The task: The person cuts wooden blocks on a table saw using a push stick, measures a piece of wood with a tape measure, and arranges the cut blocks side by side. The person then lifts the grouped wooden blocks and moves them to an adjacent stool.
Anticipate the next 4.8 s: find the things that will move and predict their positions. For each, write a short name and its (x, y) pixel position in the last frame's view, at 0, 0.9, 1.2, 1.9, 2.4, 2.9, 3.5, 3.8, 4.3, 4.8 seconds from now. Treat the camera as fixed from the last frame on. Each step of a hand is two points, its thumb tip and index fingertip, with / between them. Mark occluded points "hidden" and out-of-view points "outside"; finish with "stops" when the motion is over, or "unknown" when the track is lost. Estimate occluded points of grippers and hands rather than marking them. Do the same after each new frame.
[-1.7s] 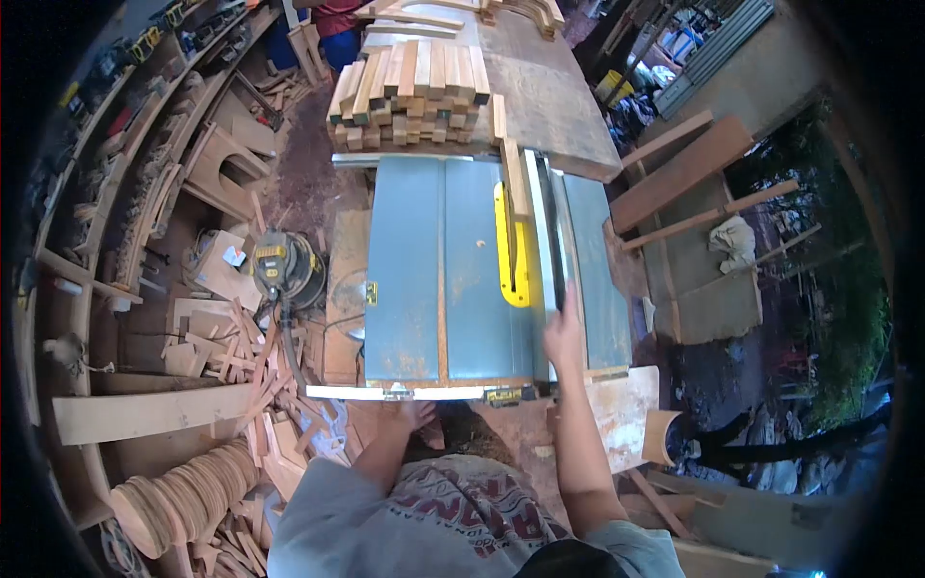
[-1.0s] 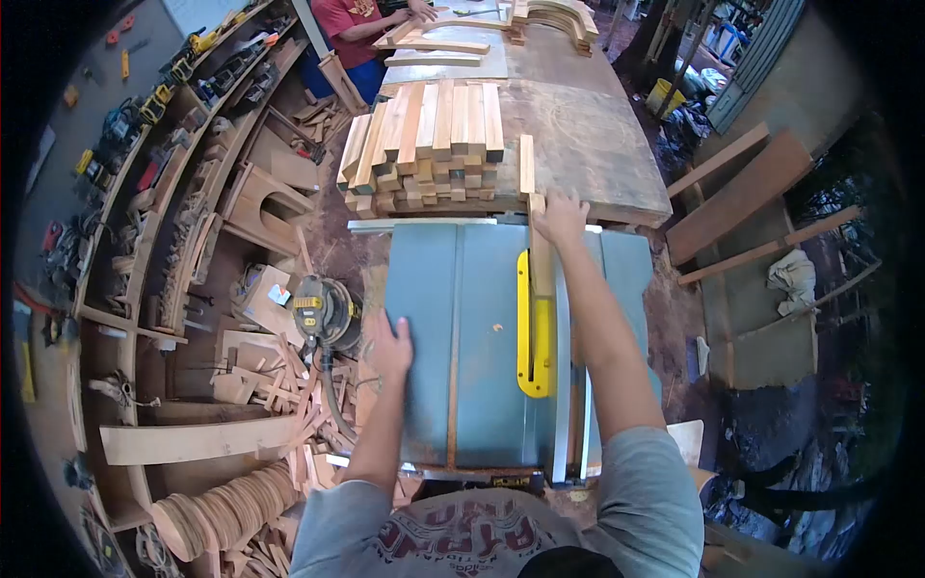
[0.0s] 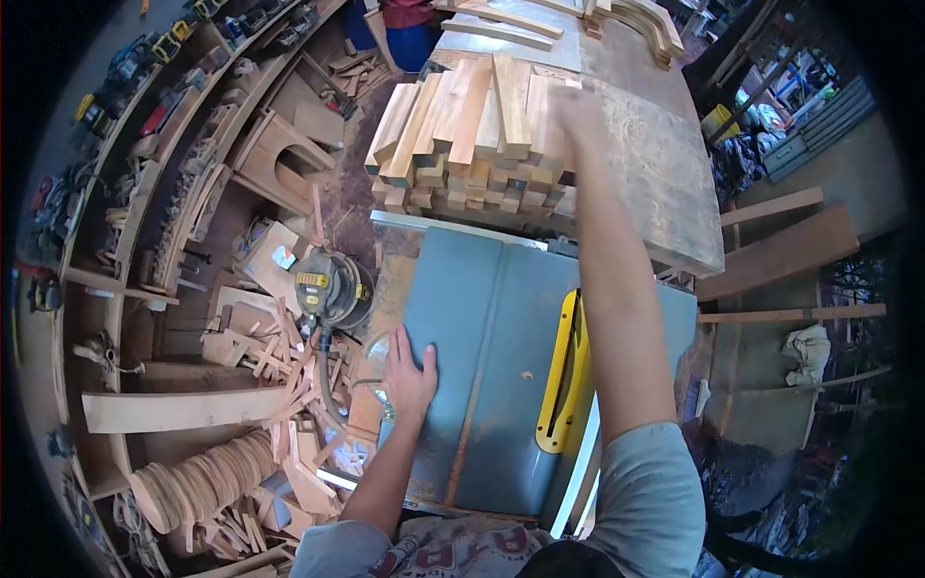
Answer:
yellowish wooden block: (510, 104) (510, 104) (510, 104) (510, 104) (510, 104) (510, 104) (510, 104) (510, 104) (526, 127) (517, 175)
tan wooden block: (553, 109) (553, 109) (553, 109) (553, 109) (553, 109) (553, 109) (553, 109) (553, 109) (570, 132) (564, 179)
pinkish wooden block: hidden hidden hidden hidden hidden hidden (585, 117) (584, 118) (597, 147) (594, 192)
left hand: (429, 349)/(398, 327) (432, 352)/(401, 330) (430, 359)/(401, 337) (398, 536)/(404, 526) (375, 538)/(375, 529) (315, 415)/(316, 402) (502, 112)/(465, 122) (525, 121)/(475, 121) (512, 142)/(474, 143) (509, 206)/(465, 192)
right hand: (550, 98)/(562, 103) (601, 157)/(609, 137) (620, 429)/(618, 428) (592, 549)/(602, 542) (606, 555)/(616, 547) (620, 343)/(632, 320) (570, 138)/(564, 142) (568, 134)/(568, 132) (597, 165)/(585, 161) (583, 224)/(583, 204)

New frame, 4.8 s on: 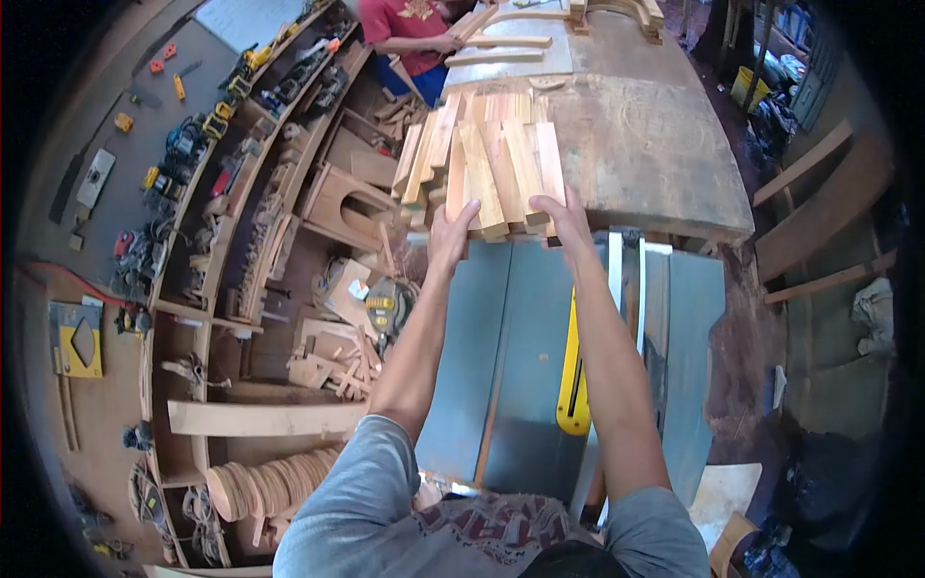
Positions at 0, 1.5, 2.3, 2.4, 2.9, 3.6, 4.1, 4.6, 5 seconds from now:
yellowish wooden block: (481, 178) (426, 421) (439, 459) (435, 462) (432, 457) (430, 459) (425, 452) stops
tan wooden block: (525, 171) (492, 422) (463, 457) (461, 455) (456, 455) (456, 455) (449, 451) stops
pinkish wooden block: (551, 173) (536, 358) (536, 358) (536, 358) (534, 359) (517, 461) (468, 453) (462, 457) (460, 460)
left hand: (475, 203)/(454, 201) (422, 438)/(436, 423) (434, 471)/(431, 448) (433, 476)/(431, 454) (440, 465)/(424, 436) (440, 465)/(426, 434) (432, 460)/(420, 429) (444, 469)/(415, 428) (445, 469)/(417, 427)
right hand: (532, 201)/(548, 187) (496, 470)/(511, 447) (456, 495)/(469, 473) (457, 493)/(467, 470) (519, 425)/(540, 407) (494, 492)/(518, 473) (452, 484)/(470, 462) (438, 491)/(468, 456) (434, 501)/(469, 460)

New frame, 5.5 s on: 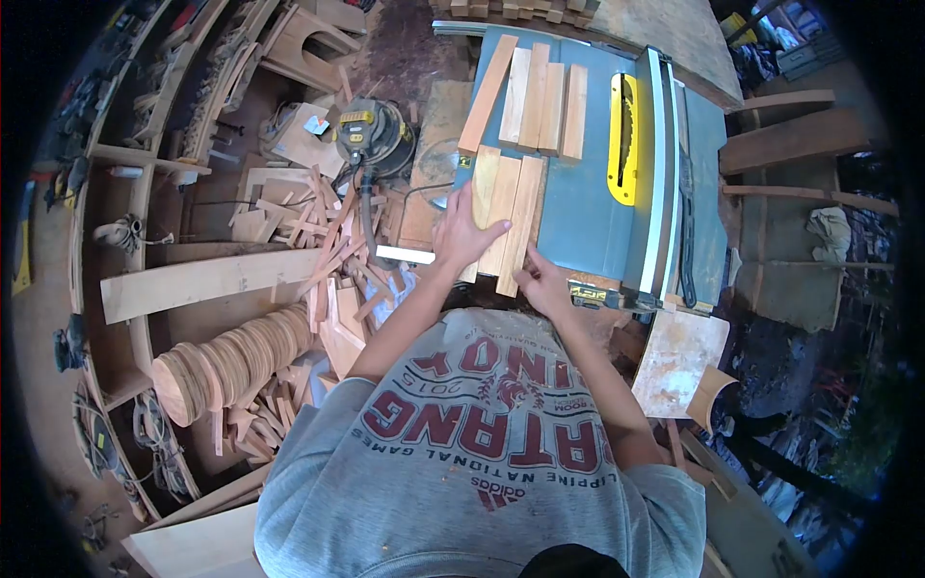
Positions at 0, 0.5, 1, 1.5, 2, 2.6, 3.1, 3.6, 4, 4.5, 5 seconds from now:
pale tan wooden block: (574, 111) (574, 111) (574, 111) (585, 151) (541, 221) stops
light brown wooden block: (551, 107) (551, 107) (551, 107) (551, 107) (551, 107) (569, 104) (592, 155) (565, 225) stops
long brown wooden block: (533, 95) (533, 95) (533, 95) (533, 95) (533, 95) (533, 95) (533, 95) (533, 95) (535, 90) (583, 105) (592, 217)
right hand: (520, 274)/(531, 235) (509, 274)/(534, 241) (518, 248)/(540, 217) (589, 196)/(599, 180) (534, 268)/(556, 232) (571, 138)/(582, 125) (596, 191)/(602, 175) (574, 250)/(578, 223) (517, 127)/(554, 101) (595, 135)/(601, 128) (588, 274)/(592, 255)

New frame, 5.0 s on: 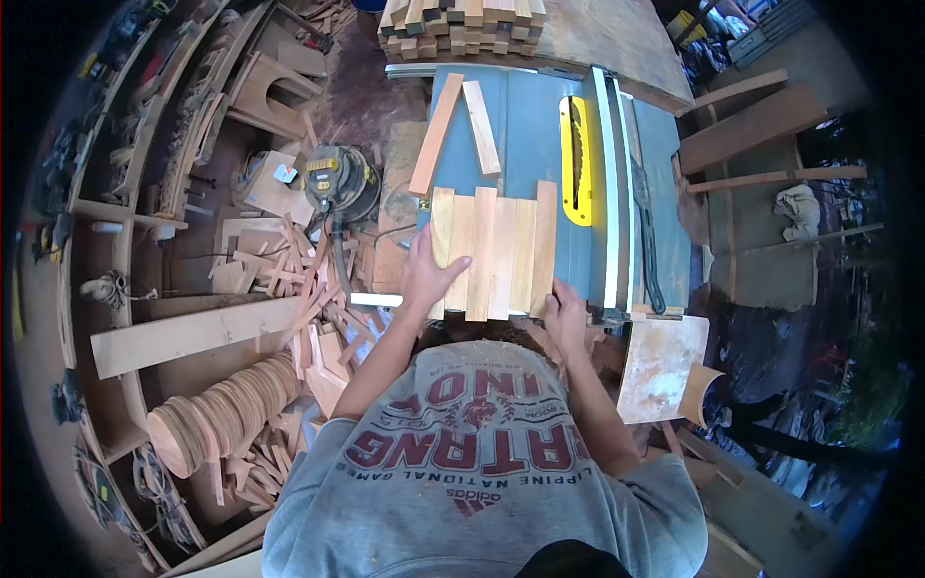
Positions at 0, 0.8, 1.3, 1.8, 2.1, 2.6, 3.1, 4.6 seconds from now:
yellowish wooden block: (441, 246) (441, 246) (441, 245) (430, 244) (428, 242) (425, 245) (415, 245) (400, 243)
tan wooden block: (461, 251) (461, 251) (461, 252) (449, 250) (449, 250) (448, 249) (437, 247) (425, 252)
pinkish wooden block: (481, 253) (481, 253) (481, 253) (481, 253) (481, 253) (481, 253) (459, 249) (449, 259)
pale tan wooden block: (503, 259) (503, 259) (503, 259) (503, 259) (503, 259) (503, 259) (479, 252) (476, 268)
light brown wooden block: (523, 256) (523, 256) (523, 256) (523, 256) (523, 256) (523, 256) (500, 250) (495, 277)
long brown wooden block: (543, 247) (534, 236) (534, 236) (534, 236) (534, 236) (534, 236) (516, 252) (534, 275)
whitish wooden block: (481, 129) (541, 175) (567, 258) (554, 251) (554, 251) (554, 251) (540, 252) (536, 283)
reddish wooden block: (435, 134) (435, 134) (435, 134) (435, 134) (433, 128) (569, 223) (561, 253) (552, 292)
left hand: (467, 263)/(429, 223) (466, 263)/(425, 224) (467, 263)/(430, 223) (456, 261)/(417, 222) (454, 259)/(414, 220) (454, 262)/(420, 223) (435, 255)/(406, 221) (398, 269)/(380, 231)
right hand: (552, 299)/(553, 280) (561, 209)/(551, 192) (567, 297)/(579, 279) (506, 220)/(523, 193) (400, 154)/(446, 117) (576, 261)/(581, 238) (557, 297)/(568, 278) (529, 351)/(570, 319)

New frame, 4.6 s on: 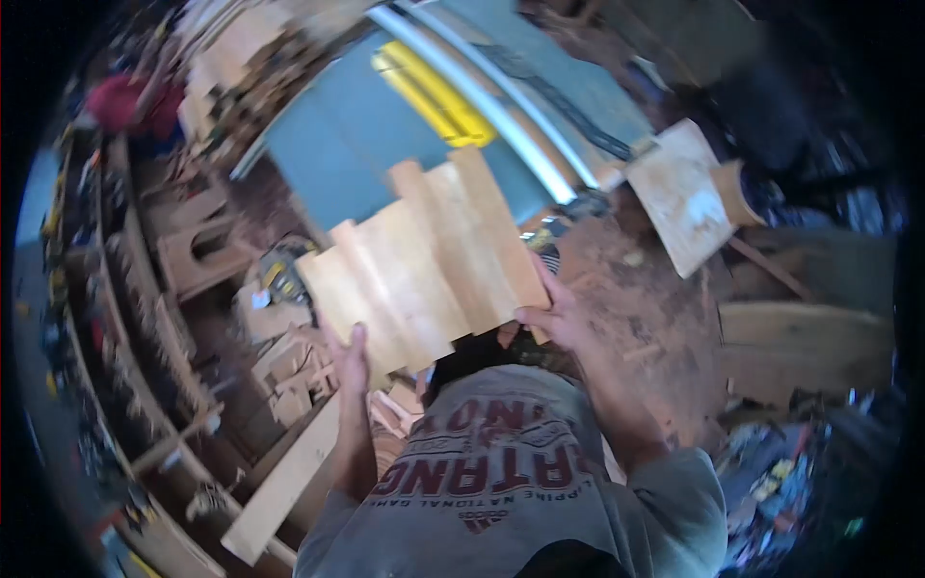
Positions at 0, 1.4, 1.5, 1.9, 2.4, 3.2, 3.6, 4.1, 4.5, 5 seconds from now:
yellowish wooden block: (334, 314) (693, 187) (692, 187) (688, 187) hidden hidden hidden hidden hidden hidden
tan wooden block: (360, 302) (697, 197) (695, 197) (692, 198) hidden hidden hidden hidden hidden hidden
pinkish wooden block: (383, 289) (701, 205) (700, 205) (696, 207) hidden hidden hidden hidden hidden hidden
pale tan wooden block: (410, 277) (705, 215) (704, 215) (702, 217) hidden hidden hidden hidden hidden hidden
light brown wooden block: (437, 267) (703, 226) (701, 226) (699, 228) hidden hidden hidden hidden hidden hidden
long brown wooden block: (451, 247) (714, 231) (711, 231) (706, 232) hidden hidden hidden hidden hidden hidden
whitish wooden block: (476, 241) (715, 242) (713, 242) (710, 243) hidden hidden hidden hidden hidden hidden
reddish wooden block: (500, 234) (725, 246) (723, 246) (713, 251) hidden hidden hidden hidden hidden hidden
orange-tan wooden block: hidden hidden hidden hidden hidden hidden (181, 116) (191, 113) (189, 118) (271, 124)
left hand: (360, 327)/(325, 308) (699, 195)/(694, 178) (697, 196)/(693, 179) (694, 191)/(683, 170) (729, 232)/(730, 215) (276, 175)/(274, 169) (176, 122)/(172, 144) (200, 107)/(192, 128) (190, 119)/(189, 130) (273, 147)/(256, 143)
right hand: (520, 308)/(535, 247) (704, 260)/(709, 261) (704, 258)/(710, 260) (701, 259)/(706, 262) (693, 186)/(694, 173) (345, 76)/(348, 57) (293, 9)/(309, 1) (271, 31)/(277, 22) stops

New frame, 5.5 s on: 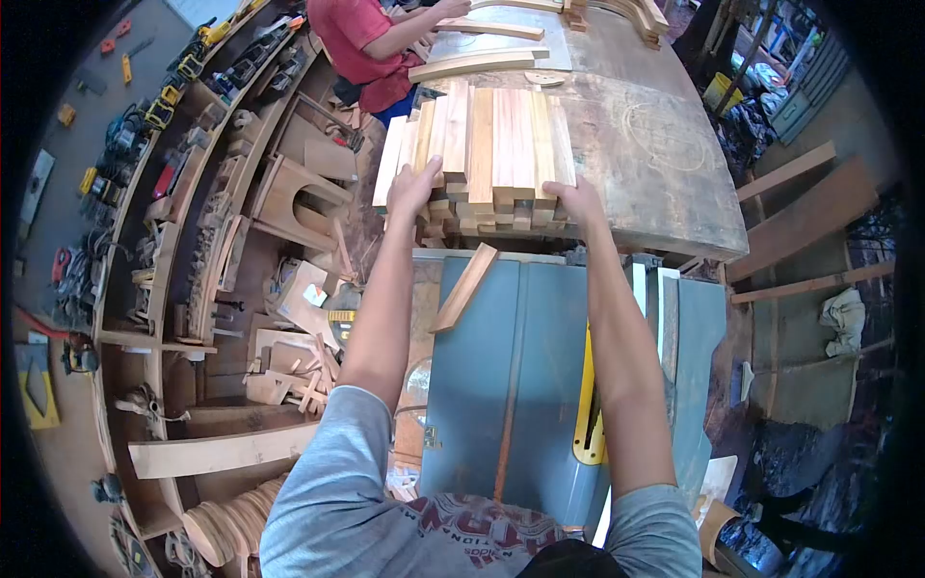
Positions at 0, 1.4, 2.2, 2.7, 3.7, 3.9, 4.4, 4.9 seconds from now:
row of wooden blocks: (490, 144) (490, 188) (494, 272) (505, 456) (496, 489) (501, 483) (496, 480) (511, 472)
pale pink wooden block: (455, 130) (454, 171) (454, 259) (475, 454) (465, 491) (469, 477) (415, 465) (431, 468)
left hand: (437, 160)/(412, 170) (424, 224)/(417, 212) (424, 330)/(407, 290) (443, 503)/(422, 467) (464, 525)/(435, 488) (474, 501)/(448, 470) (409, 483)/(402, 460) (432, 486)/(421, 464)
right hand: (546, 186)/(552, 180) (556, 227)/(564, 221) (555, 342)/(554, 324) (543, 521)/(552, 500) (501, 530)/(513, 510) (488, 532)/(495, 511) (555, 528)/(581, 509) (562, 521)/(592, 501)

